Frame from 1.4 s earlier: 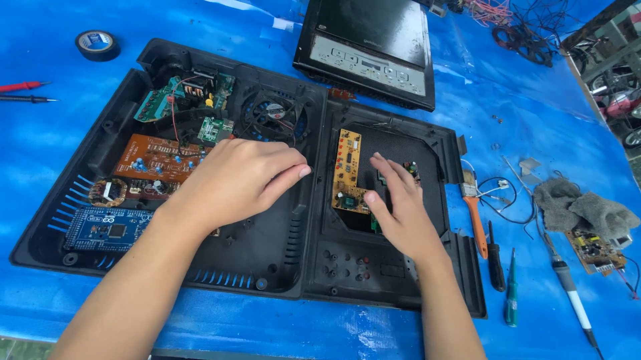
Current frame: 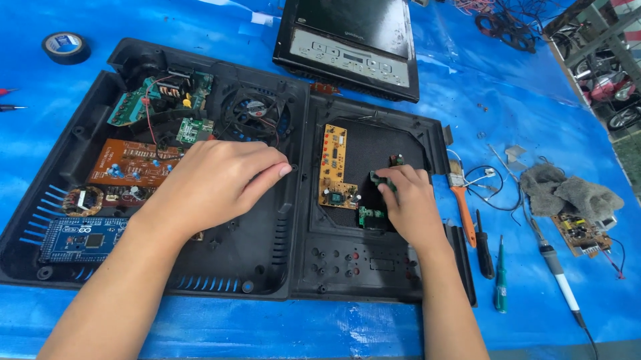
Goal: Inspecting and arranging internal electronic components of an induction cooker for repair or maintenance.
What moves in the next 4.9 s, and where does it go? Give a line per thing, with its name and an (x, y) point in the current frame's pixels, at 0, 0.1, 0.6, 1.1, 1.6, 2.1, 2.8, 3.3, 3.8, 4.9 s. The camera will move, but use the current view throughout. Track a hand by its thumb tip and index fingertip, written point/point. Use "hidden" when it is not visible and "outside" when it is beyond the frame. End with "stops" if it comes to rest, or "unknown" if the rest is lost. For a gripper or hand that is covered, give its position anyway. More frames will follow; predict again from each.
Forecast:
small flat green circuit module: (380, 179) (380, 177) (381, 183) (381, 183) (381, 183) (381, 183) (381, 183) (381, 183) (381, 183) (400, 155)
small green board with black connector: (373, 217) (373, 217) (369, 218) (376, 217) (386, 215) (391, 214) (392, 210) (417, 181) (367, 137) (367, 137)
right hand: (384, 185)/(377, 173) (386, 182)/(379, 174) (377, 216)/(380, 204) (387, 220)/(386, 219) (397, 217)/(392, 206) (391, 222)/(398, 210) (394, 219)/(388, 210) (425, 194)/(427, 186) (401, 189)/(407, 159) (396, 181)/(397, 161)

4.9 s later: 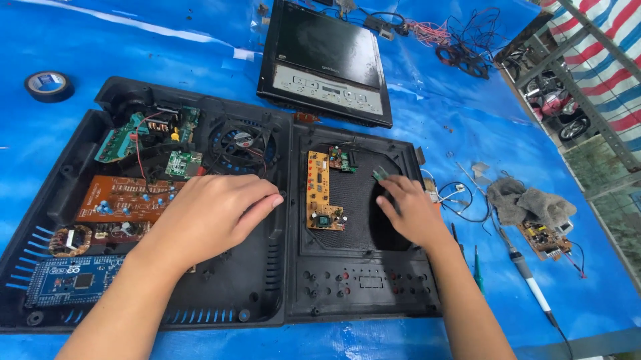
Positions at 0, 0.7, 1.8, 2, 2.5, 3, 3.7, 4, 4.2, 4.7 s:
small flat green circuit module: (381, 176) (367, 157) stops
small tan board with transformer: (327, 219) (327, 219) (376, 177) (375, 176) (394, 182) (395, 174) (391, 170) stops
right hand: (379, 200)/(378, 181) (368, 182)/(371, 163) (390, 181)/(392, 179) (388, 179)/(391, 174) (410, 185)/(412, 183) (399, 185)/(405, 190) (391, 180)/(397, 185) stops

